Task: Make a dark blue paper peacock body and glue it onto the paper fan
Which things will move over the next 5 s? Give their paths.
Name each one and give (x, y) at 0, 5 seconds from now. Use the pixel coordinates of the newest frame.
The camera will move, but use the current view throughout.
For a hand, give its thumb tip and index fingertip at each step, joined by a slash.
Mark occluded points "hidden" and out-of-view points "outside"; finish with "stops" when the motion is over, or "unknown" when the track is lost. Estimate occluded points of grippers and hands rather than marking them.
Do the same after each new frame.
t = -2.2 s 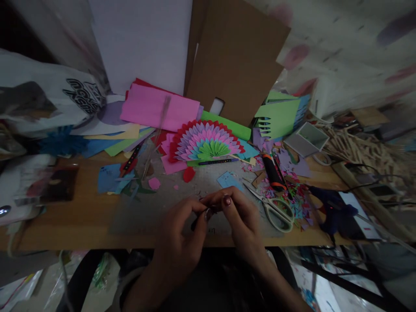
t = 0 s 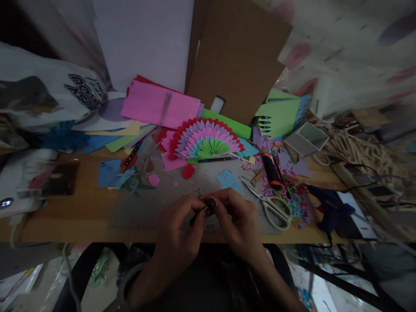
left hand: (201, 209)/(209, 217) (220, 193)/(217, 204)

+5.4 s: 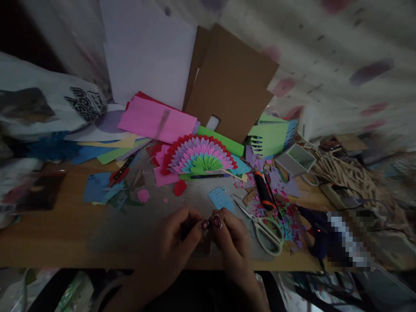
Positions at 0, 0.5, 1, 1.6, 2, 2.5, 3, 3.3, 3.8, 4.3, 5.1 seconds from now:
dark blue paper peacock body: hidden hidden hidden hidden hidden (206, 234) (207, 236) (209, 232) (209, 241) (210, 242) (205, 226)
left hand: (207, 221)/(203, 235) (213, 227)/(206, 242) (217, 233)/(208, 250) (214, 232)/(207, 252) (212, 223)/(208, 242) (205, 216)/(206, 210) (207, 216)/(210, 216) (205, 215)/(206, 219) (211, 225)/(210, 228) (213, 230)/(209, 231) (201, 227)/(201, 225)
right hand: (213, 219)/(211, 242) (213, 226)/(211, 252) (223, 225)/(216, 251) (216, 227)/(216, 252) (225, 217)/(220, 240) (215, 220)/(209, 237) (211, 228)/(202, 232) (215, 233)/(209, 238) (216, 239)/(210, 247) (213, 240)/(210, 250) (208, 230)/(207, 229)

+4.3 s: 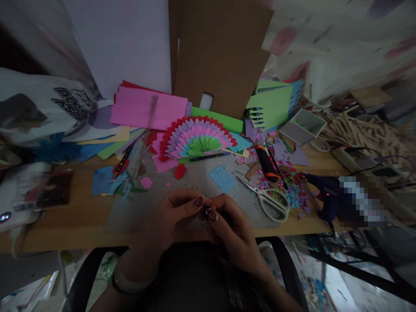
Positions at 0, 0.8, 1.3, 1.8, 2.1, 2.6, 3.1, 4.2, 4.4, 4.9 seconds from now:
dark blue paper peacock body: (206, 212) (205, 201) (203, 201) (246, 181) (262, 184) (279, 186) (288, 188) (258, 187) (255, 187) (252, 189)
left hand: (206, 201)/(205, 203) (201, 203)/(201, 201) (197, 200)/(199, 200) (175, 184)/(173, 183) (178, 191)/(182, 191) (154, 184)/(159, 177) (167, 181)/(168, 176) (206, 175)/(210, 177) (210, 182)/(211, 184) (206, 179)/(207, 183)
right hand: (209, 210)/(209, 220) (205, 203)/(207, 204) (201, 205)/(203, 200) (242, 185)/(245, 182) (255, 187)/(259, 188) (273, 188)/(276, 190) (282, 189)/(284, 191) (254, 186)/(251, 188) (251, 187)/(247, 187) (223, 180)/(229, 174)

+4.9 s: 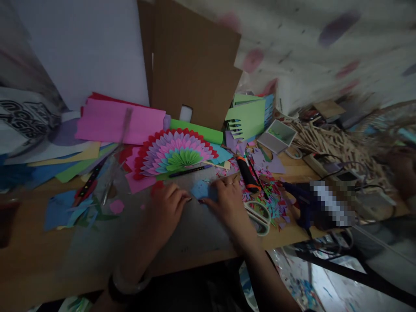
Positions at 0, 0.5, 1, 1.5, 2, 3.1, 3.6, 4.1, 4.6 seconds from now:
dark blue paper peacock body: (232, 204) (229, 206) (226, 209) hidden hidden hidden hidden (223, 203) (222, 207)
small light blue paper rectangle: (201, 189) (201, 188) (245, 174) (218, 205) (206, 204) (200, 204) (202, 209) (185, 183) (185, 183)
left hand: (186, 195)/(187, 200) (193, 212)/(197, 202) (196, 207)/(196, 210) (183, 211)/(188, 207) (190, 224)/(192, 208) (192, 222)/(192, 208) (180, 218)/(190, 218) (171, 218)/(175, 221) (184, 212)/(188, 218)
right hand: (205, 194)/(210, 187) (206, 194)/(212, 190) (241, 180)/(252, 185) (223, 206)/(223, 209) (209, 207)/(212, 213) (201, 207)/(202, 212) (202, 206)/(201, 211) (226, 206)/(226, 201) (222, 206)/(224, 212)

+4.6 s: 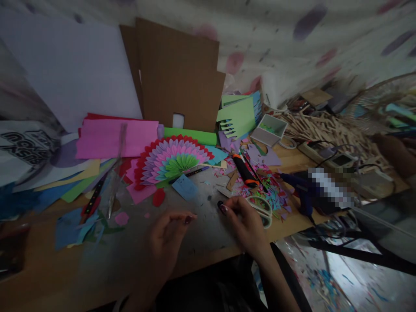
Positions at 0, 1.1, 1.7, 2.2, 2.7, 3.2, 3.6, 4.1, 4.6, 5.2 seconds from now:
dark blue paper peacock body: (222, 206) (202, 235) (198, 234) (197, 238) (199, 238) (204, 243) (206, 238) (206, 239) (210, 240) (212, 242)
left hand: (186, 215)/(190, 221) (180, 223)/(185, 232) (178, 223)/(182, 233) (182, 231)/(185, 242) (187, 233)/(191, 249) (191, 232)/(193, 249) (190, 224)/(199, 232) (190, 235)/(199, 220) (193, 235)/(203, 225) (193, 237)/(204, 226)
right hand: (222, 205)/(225, 211) (192, 231)/(195, 225) (190, 244)/(191, 233) (191, 249)/(192, 240) (195, 251)/(197, 244) (200, 244)/(200, 246) (203, 232)/(201, 235) (205, 230)/(202, 234) (207, 231)/(205, 234) (207, 232)/(206, 232)

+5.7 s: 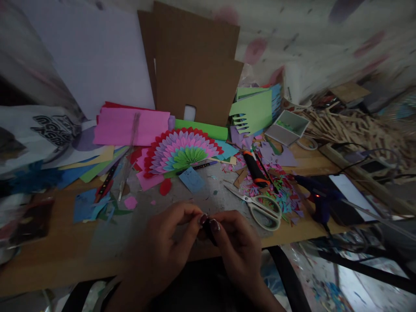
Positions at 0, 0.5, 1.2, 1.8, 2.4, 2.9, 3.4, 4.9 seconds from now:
dark blue paper peacock body: (209, 231) (213, 207) (217, 203) stops
blue hot glue gun: (320, 193) (320, 193) (308, 206) (288, 228) (282, 230) (283, 230) (284, 232) (332, 189)
left hand: (198, 216)/(204, 225) (184, 194)/(186, 195) unknown
right hand: (211, 220)/(209, 226) (218, 201)/(213, 204) unknown

